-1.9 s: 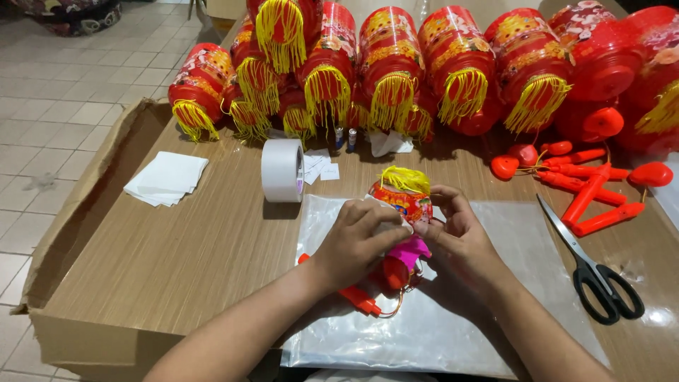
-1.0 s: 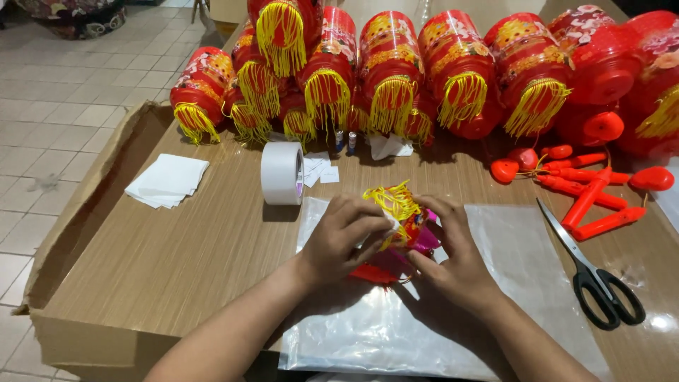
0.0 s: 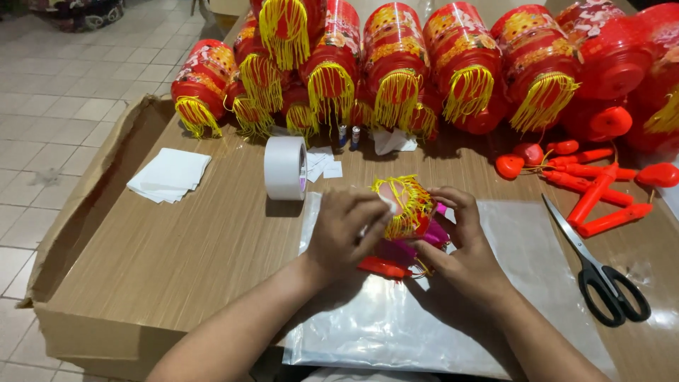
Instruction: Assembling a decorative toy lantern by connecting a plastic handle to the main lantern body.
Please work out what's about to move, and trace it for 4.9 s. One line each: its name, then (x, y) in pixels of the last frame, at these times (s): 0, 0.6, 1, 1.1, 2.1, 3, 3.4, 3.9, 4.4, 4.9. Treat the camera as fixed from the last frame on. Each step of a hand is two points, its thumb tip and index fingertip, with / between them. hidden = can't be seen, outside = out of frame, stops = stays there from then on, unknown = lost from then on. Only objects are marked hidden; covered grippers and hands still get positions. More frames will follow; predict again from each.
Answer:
small red lantern with pink top and yellow fringe: (403, 214) (402, 220) (403, 218) (406, 218) (546, 110) (586, 89) (493, 162) (463, 176) (470, 174) (470, 174)
red plastic tube handle: (377, 266) (377, 266) (377, 266) (377, 266) (400, 249) (399, 242) (364, 228) (372, 221) (387, 227) (388, 237)
crumpled white tissue: (386, 207) (362, 221) (380, 206) (390, 219) (243, 213) (228, 229) stops
red plastic handle cap: (402, 273) (402, 273) (402, 273) (402, 273) (445, 244) (435, 235) (397, 224) (403, 218) (404, 228) hidden
left hand: (389, 219)/(389, 210) (383, 210)/(383, 206) (383, 211)/(384, 200) (395, 223)/(397, 212) (257, 209)/(252, 206) (395, 251)/(391, 247) (366, 236)/(368, 221) (377, 231)/(378, 206) (399, 232)/(403, 217) (401, 238)/(403, 234)
right hand: (407, 250)/(431, 196) (406, 255)/(417, 205) (409, 252)/(427, 206) (409, 253)/(427, 205) (541, 172)/(609, 112) (598, 117)/(636, 106) (501, 161)/(534, 155) (413, 266)/(427, 242) (410, 205)/(418, 242) (403, 218)/(417, 242)

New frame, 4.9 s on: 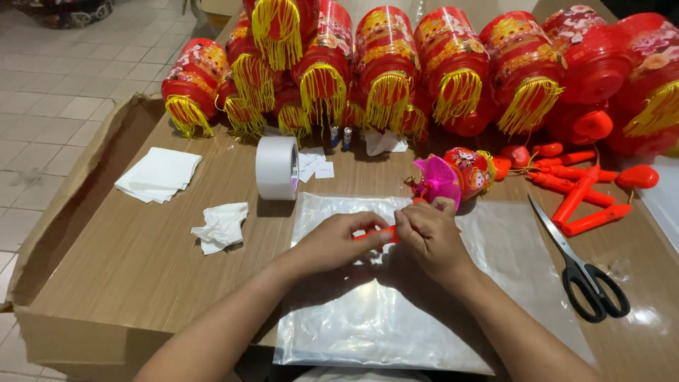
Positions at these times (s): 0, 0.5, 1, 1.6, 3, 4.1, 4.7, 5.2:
red plastic tube handle: (380, 235) (385, 236) (389, 231) (380, 239) (351, 219) (421, 199) stops
blue and white battery: (347, 138) (347, 138) (347, 138) (347, 138) (347, 138) hidden hidden (385, 152)
blue and white battery: (334, 136) (334, 136) (334, 136) (334, 136) (334, 136) hidden hidden (376, 168)
red plastic handle cap: hidden hidden hidden hidden (408, 222) (389, 251) stops
left hand: (392, 237)/(394, 232) (388, 235)/(392, 239) (387, 236)/(395, 220) (396, 269)/(394, 222) (365, 199)/(376, 198) (348, 151)/(353, 135) (344, 143)/(356, 126) (377, 157)/(375, 145)
right hand: (394, 217)/(408, 241) (402, 212)/(414, 241) (404, 210)/(415, 240) (401, 215)/(410, 240) (402, 217)/(414, 223) (401, 215)/(404, 211) (403, 213)/(407, 209) (406, 212)/(412, 203)

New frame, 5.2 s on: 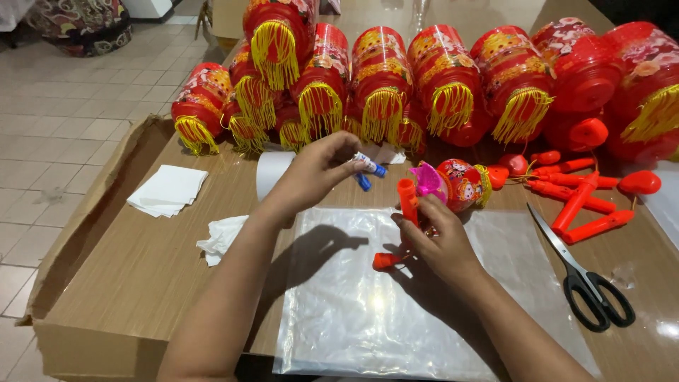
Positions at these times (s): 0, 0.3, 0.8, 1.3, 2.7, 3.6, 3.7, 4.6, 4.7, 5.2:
red plastic tube handle: (408, 204) (395, 221) (390, 225) (387, 224) (390, 217) (356, 224) (357, 227) (358, 243) stops
blue and white battery: (370, 164) (358, 196) (365, 210) hidden hidden hidden hidden hidden hidden hidden
blue and white battery: (362, 179) (350, 212) (357, 220) (356, 200) (387, 200) hidden hidden hidden hidden hidden
red plastic handle cap: (384, 261) (384, 261) (384, 261) (384, 261) (384, 261) (395, 225) (396, 224) (388, 240) stops
left hand: (365, 169)/(364, 157) (350, 197)/(351, 184) (361, 209)/(363, 188) (355, 191)/(353, 178) (379, 225)/(378, 192) (364, 232)/(372, 216) (365, 238)/(372, 221) (366, 245)/(375, 236) (365, 247)/(373, 238) (366, 247)/(372, 244)
right hand: (396, 222)/(402, 212) (391, 233)/(389, 214) (385, 238)/(382, 219) (383, 238)/(381, 219) (383, 237)/(376, 221) (391, 240)/(392, 215) (393, 240)/(393, 212) (383, 255)/(380, 236) (385, 254)/(381, 235) (379, 258)/(376, 241)

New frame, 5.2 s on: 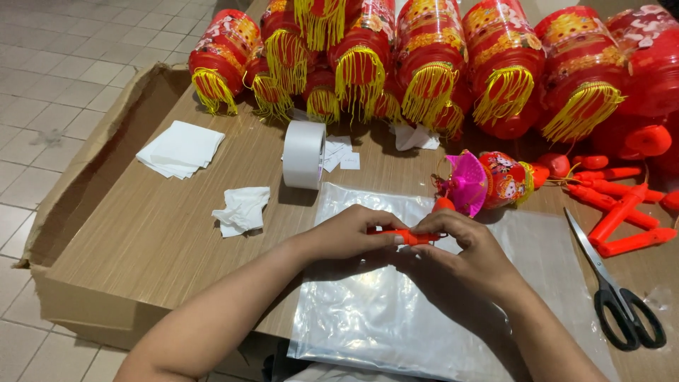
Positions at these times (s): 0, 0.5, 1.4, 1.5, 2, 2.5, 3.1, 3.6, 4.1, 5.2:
red plastic tube handle: (393, 237) (368, 249) (396, 233) (395, 233) (397, 228) (410, 228) (410, 226) (411, 229) (411, 235) (401, 240)
left hand: (403, 239)/(407, 235) (398, 237)/(402, 254) (404, 244)/(406, 230) (401, 242)/(405, 229) (403, 240)/(404, 226) (403, 232)/(410, 225) (401, 226)/(409, 224) (407, 236)/(412, 226) (414, 249)/(411, 233) (401, 245)/(399, 240)
right hand: (414, 252)/(413, 234) (410, 258)/(409, 242) (417, 251)/(414, 222) (419, 247)/(412, 223) (414, 249)/(412, 216) (424, 237)/(412, 230) (423, 233)/(413, 224) (422, 239)/(413, 229) (422, 243)/(414, 237) (410, 252)/(404, 228)

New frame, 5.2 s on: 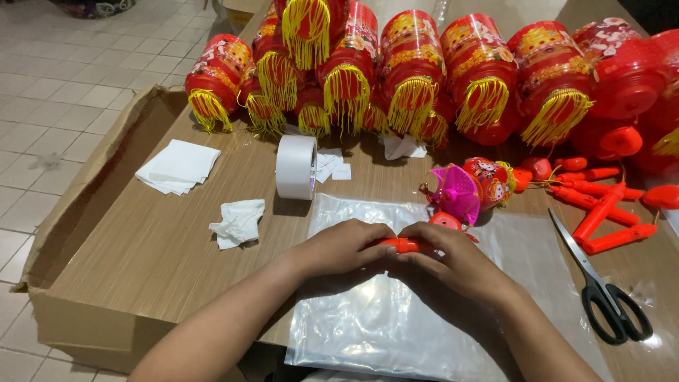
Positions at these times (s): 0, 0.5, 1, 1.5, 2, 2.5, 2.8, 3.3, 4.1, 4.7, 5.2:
red plastic tube handle: (393, 245) (394, 241) (397, 230) (395, 228) (371, 216) (376, 206) (369, 212) (383, 207) (390, 216) (389, 210) (385, 204)
red plastic handle cap: (412, 245) (416, 235) (418, 223) (419, 219) (404, 194) (399, 187) (397, 177) (406, 193) (414, 211) (414, 202) (408, 195)
left hand: (392, 249)/(391, 245) (392, 235)/(395, 245) (394, 240)/(415, 225) (388, 233)/(404, 234) (377, 213)/(391, 219) (378, 203)/(384, 221) (371, 201)/(391, 194) (384, 214)/(391, 202) (391, 229)/(394, 207) (389, 224)/(390, 203) (385, 218)/(383, 199)
right hand: (401, 256)/(395, 233) (410, 251)/(402, 226) (418, 237)/(408, 214) (433, 216)/(431, 195) (478, 196)/(463, 191) (477, 196)/(464, 192) (476, 197)/(464, 190) (472, 197)/(461, 193) (466, 200)/(458, 194) (456, 204)/(451, 191) (437, 215)/(437, 194)

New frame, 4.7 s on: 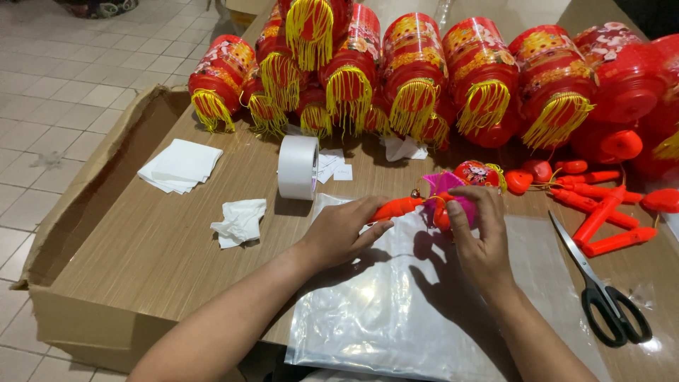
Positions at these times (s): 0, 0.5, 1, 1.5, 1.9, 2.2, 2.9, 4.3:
red plastic tube handle: (389, 210) (385, 204) (390, 212) (392, 237) (386, 249) (386, 250) (376, 259) (390, 244)
left hand: (390, 224)/(391, 203) (386, 217)/(383, 199) (389, 221)/(391, 200) (379, 244)/(392, 220) (382, 265)/(394, 249) (393, 272)/(402, 250) (397, 247)/(399, 250) (395, 261)/(401, 217)
right hand: (456, 204)/(451, 192) (437, 215)/(437, 194) (423, 223)/(436, 228) (406, 235)/(418, 247) (402, 244)/(415, 256) (406, 239)/(421, 256) (413, 236)/(424, 260) (407, 257)/(409, 235)

